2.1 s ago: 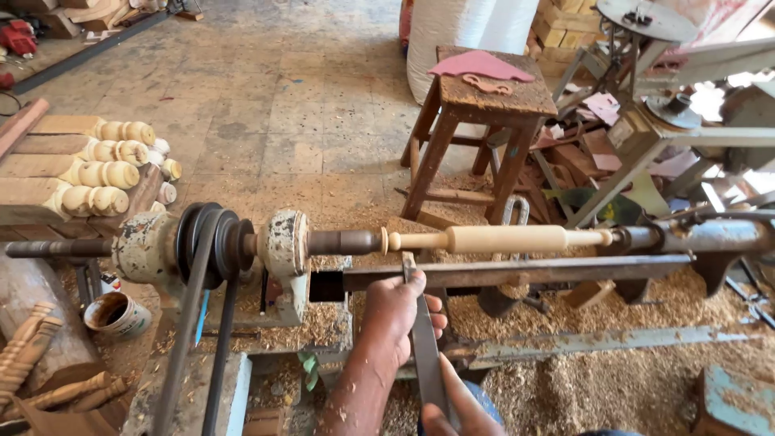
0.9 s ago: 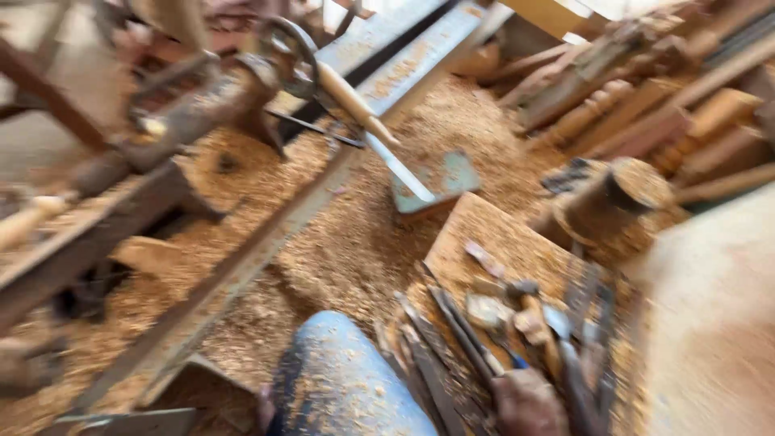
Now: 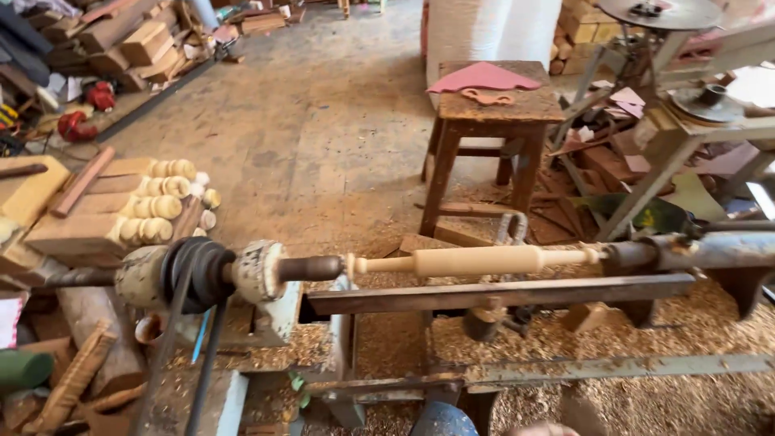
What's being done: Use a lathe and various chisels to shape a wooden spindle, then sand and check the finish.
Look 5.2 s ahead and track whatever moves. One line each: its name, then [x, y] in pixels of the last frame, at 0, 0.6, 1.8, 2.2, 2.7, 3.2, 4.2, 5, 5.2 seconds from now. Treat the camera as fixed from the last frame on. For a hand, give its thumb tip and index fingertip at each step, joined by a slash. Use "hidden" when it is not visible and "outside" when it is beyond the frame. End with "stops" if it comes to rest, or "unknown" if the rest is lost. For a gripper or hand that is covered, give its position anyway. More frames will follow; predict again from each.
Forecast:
wide flat chisel with blue handle: hidden [385, 342] [377, 342] [381, 345] [398, 347] [411, 345] [416, 341] [402, 340] [402, 341]
left hand: [532, 431]/outside [378, 299]/[398, 311] [376, 297]/[391, 318] [378, 293]/[397, 318] [392, 293]/[413, 315] [401, 294]/[425, 314] [405, 295]/[427, 312] [396, 293]/[416, 314] [394, 294]/[416, 313]

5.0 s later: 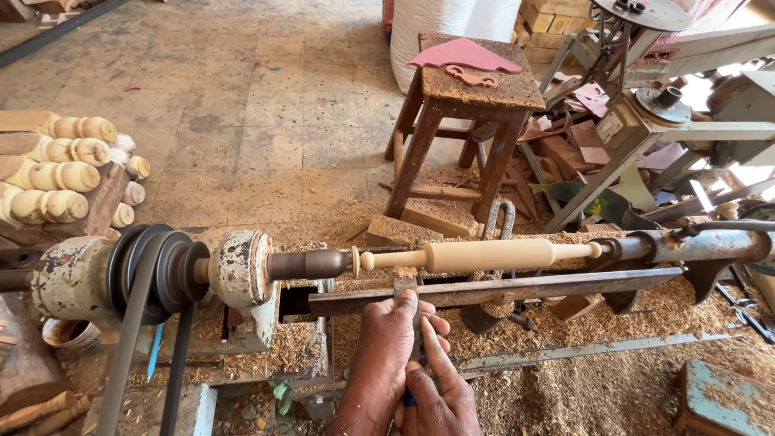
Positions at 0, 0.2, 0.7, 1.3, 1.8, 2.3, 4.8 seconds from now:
wide flat chisel with blue handle: [414, 343] [412, 343] [404, 344] [392, 347] [384, 344] [399, 343] [424, 347]
left hand: [405, 289]/[429, 313] [403, 290]/[430, 311] [398, 290]/[420, 311] [388, 290]/[410, 312] [385, 293]/[404, 315] [395, 289]/[418, 312] [428, 298]/[438, 340]
right hand: [414, 368]/[419, 322] [413, 366]/[419, 319] [401, 370]/[410, 325] [389, 369]/[401, 327] [379, 376]/[395, 328] [398, 372]/[408, 325] unknown

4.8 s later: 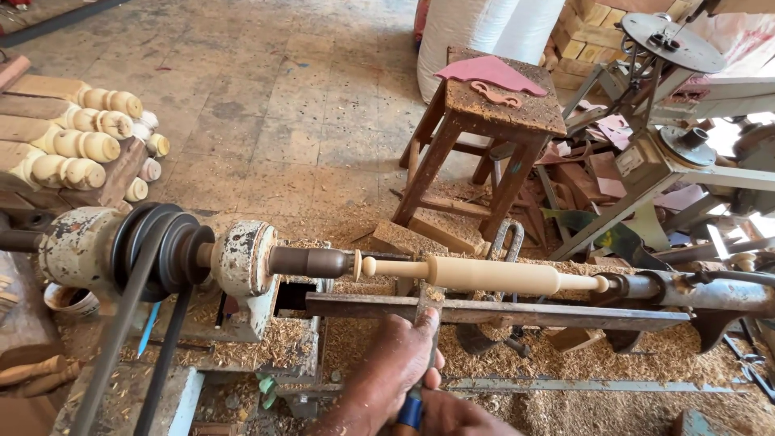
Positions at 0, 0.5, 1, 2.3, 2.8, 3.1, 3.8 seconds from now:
wide flat chisel with blue handle: [424, 360] [442, 363] [402, 345] [379, 306] [382, 318] stops
left hand: [433, 311]/[438, 354] [441, 314]/[453, 346] [429, 304]/[424, 346] [420, 301]/[385, 320] [423, 302]/[389, 331] [426, 297]/[387, 329] [410, 304]/[391, 331]

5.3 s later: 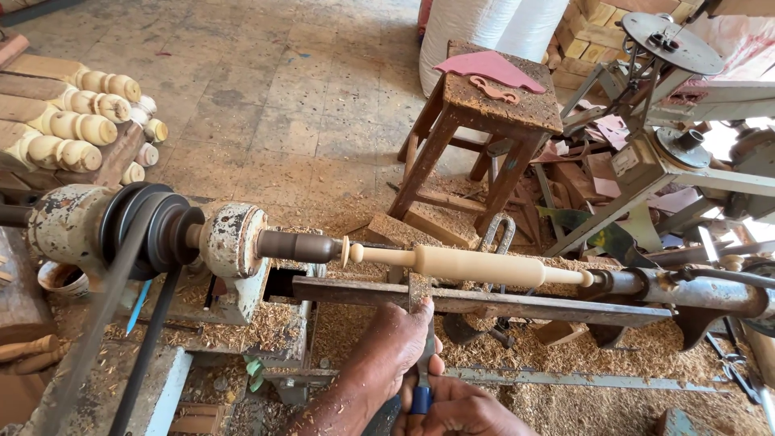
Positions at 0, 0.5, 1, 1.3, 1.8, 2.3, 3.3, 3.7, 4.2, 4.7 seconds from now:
wide flat chisel with blue handle: [425, 351] [404, 345] [431, 337] [449, 328] [448, 329] [434, 328] [424, 327] [422, 328] [418, 325] [409, 325]
left hand: [428, 300]/[435, 343] [414, 298]/[417, 341] [414, 301]/[422, 317] [425, 296]/[430, 311] [426, 290]/[430, 306] [421, 286]/[425, 304] [412, 282]/[418, 291] [414, 283]/[418, 290] [410, 280]/[415, 290] [405, 279]/[410, 297]
right hand: [432, 425]/[407, 400] [400, 419]/[381, 405] [470, 399]/[456, 353] [489, 372]/[476, 342] [488, 380]/[475, 346] unknown

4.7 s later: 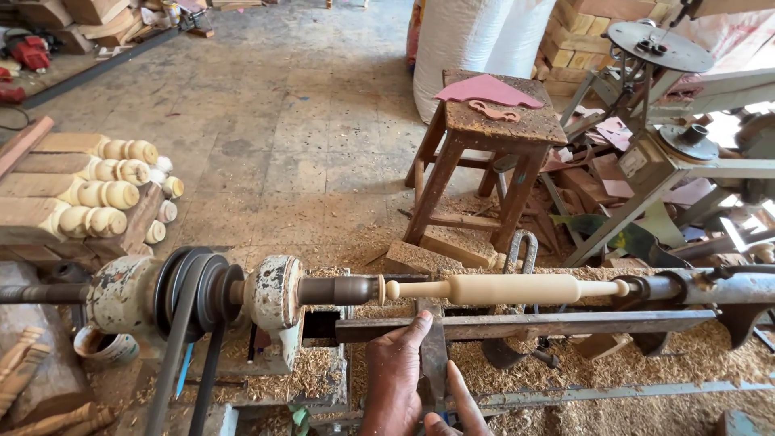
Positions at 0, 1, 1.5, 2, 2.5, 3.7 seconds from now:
wide flat chisel with blue handle: [434, 361] hidden hidden [508, 406] [463, 351] [461, 349]
left hand: [424, 315]/[431, 332] [432, 333]/[426, 359] [487, 310]/[479, 321] [479, 388]/[485, 408] [427, 337]/[429, 344] [423, 332]/[425, 341]

